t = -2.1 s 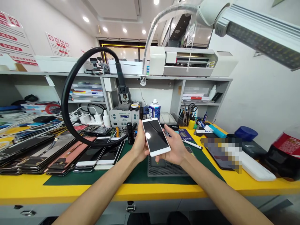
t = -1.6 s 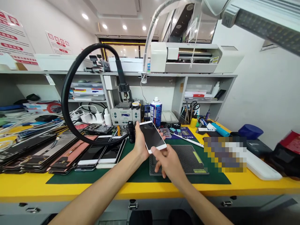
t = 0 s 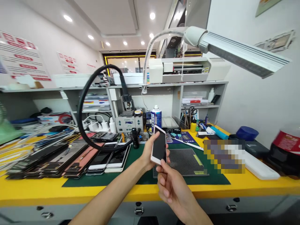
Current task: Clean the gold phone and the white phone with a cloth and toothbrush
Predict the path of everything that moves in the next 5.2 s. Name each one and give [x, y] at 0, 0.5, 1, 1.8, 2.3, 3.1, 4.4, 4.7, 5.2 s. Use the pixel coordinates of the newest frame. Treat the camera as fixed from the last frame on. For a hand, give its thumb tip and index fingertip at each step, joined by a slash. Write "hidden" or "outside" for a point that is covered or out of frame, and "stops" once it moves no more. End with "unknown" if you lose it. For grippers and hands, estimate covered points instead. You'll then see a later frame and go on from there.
gold phone with white front: [159, 146] [162, 150] [133, 192] [139, 162] stops
small black flashlight: [135, 138] [135, 138] [135, 138] [135, 138] [135, 136] [164, 137] [162, 138] stops
left hand: [159, 132]/[167, 146] [176, 165]/[155, 137] [136, 195]/[132, 187] [145, 162]/[135, 162] [142, 162]/[137, 163] [140, 160]/[137, 162] [116, 172]/[121, 162] [116, 172]/[121, 165] [116, 172]/[120, 166]
right hand: [161, 158]/[156, 169] [157, 183]/[154, 173] [157, 213]/outside [175, 163]/[178, 178] [131, 139]/[138, 135] [161, 133]/[166, 137] [168, 134]/[167, 131] [166, 137]/[167, 131] [160, 146]/[164, 138]

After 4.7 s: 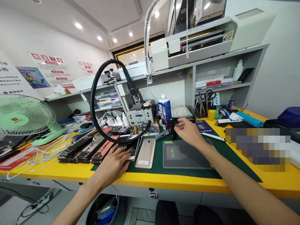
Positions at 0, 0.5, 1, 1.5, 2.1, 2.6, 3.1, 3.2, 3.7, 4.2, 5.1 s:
white phone: [131, 148] [131, 148] [131, 148] [131, 148] [131, 148] [131, 148] [131, 148] [131, 148] [131, 151] [122, 156] [189, 132]
left hand: [129, 161]/[133, 155] [129, 161]/[133, 156] [143, 150]/[144, 145] [171, 132]/[170, 130] [164, 124]/[162, 122] [165, 121]/[164, 126] unknown
right hand: [176, 128]/[178, 121] [170, 137]/[175, 128] [167, 137]/[175, 134] [167, 141]/[173, 135] [167, 142]/[172, 135] [167, 142]/[172, 135] [170, 143]/[173, 136] [171, 143]/[174, 137] [171, 143]/[175, 137] [177, 139]/[176, 131] [186, 115]/[185, 117]

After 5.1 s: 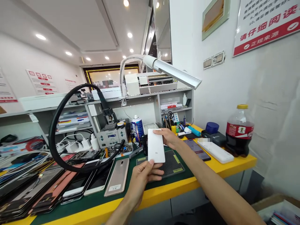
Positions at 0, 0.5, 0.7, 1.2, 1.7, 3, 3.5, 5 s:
white phone: [156, 146] [158, 139] [158, 138] [155, 137] [153, 138] [143, 148] [143, 149] [142, 152]
left hand: [154, 159]/[161, 163] [158, 151]/[162, 159] [158, 152]/[163, 159] [156, 151]/[159, 160] [152, 151]/[156, 152] [148, 154]/[150, 144] [150, 151]/[151, 150] [151, 152]/[155, 151]
right hand: [152, 131]/[152, 133] [160, 125]/[155, 132] [160, 124]/[153, 130] [160, 124]/[153, 133] [153, 137]/[151, 135] [162, 126]/[155, 130] [178, 131]/[178, 129] [147, 145]/[149, 144]

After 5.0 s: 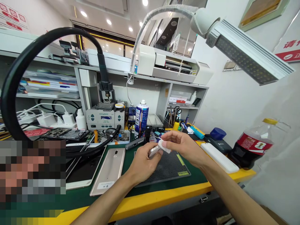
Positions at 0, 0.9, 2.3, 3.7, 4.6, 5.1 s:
white phone: [155, 150] [152, 155] [159, 153] [160, 153] [157, 150] [159, 150]
small white cloth: [164, 146] [155, 151] [152, 154] [149, 157] [150, 158] [157, 155]
left hand: [162, 150]/[165, 150] [166, 154]/[163, 159] [165, 156]/[169, 151] [167, 153]/[169, 149] [162, 152]/[165, 145] [164, 151]/[166, 146]
right hand: [162, 143]/[161, 140] [154, 149]/[158, 155] [152, 154]/[157, 147] [151, 157]/[159, 140] [152, 159]/[155, 156] [160, 157]/[165, 162]

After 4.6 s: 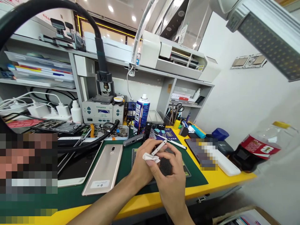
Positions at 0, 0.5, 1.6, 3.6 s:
white phone: [157, 149] [160, 150] [158, 153] [151, 155]
small white cloth: [150, 157] [158, 156] [164, 143] [149, 165]
left hand: [163, 151]/[167, 144] [166, 151]/[167, 145] [162, 151]/[166, 144] [151, 134]/[154, 150]
right hand: [152, 159]/[156, 156] [162, 158]/[167, 164] [165, 143]/[163, 141] [148, 165]/[156, 171]

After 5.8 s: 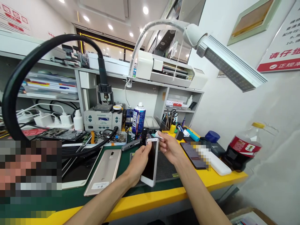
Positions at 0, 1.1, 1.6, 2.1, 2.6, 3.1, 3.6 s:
white phone: [150, 162] [147, 159] [147, 157] [145, 157] [144, 157] [143, 163] [144, 162]
small white cloth: [158, 134] [149, 160] [148, 160] [156, 157] [135, 176] [140, 157] [138, 170]
left hand: [153, 142]/[155, 149] [146, 138]/[156, 148] [144, 138]/[157, 149] [143, 136]/[154, 148] [145, 138]/[149, 149] [150, 143]/[152, 151] [149, 141]/[151, 147]
right hand: [158, 131]/[164, 137] [148, 158]/[157, 145] [147, 161]/[153, 161] [156, 157]/[157, 164] [133, 179]/[145, 179] [140, 153]/[150, 159] [136, 169]/[147, 177]

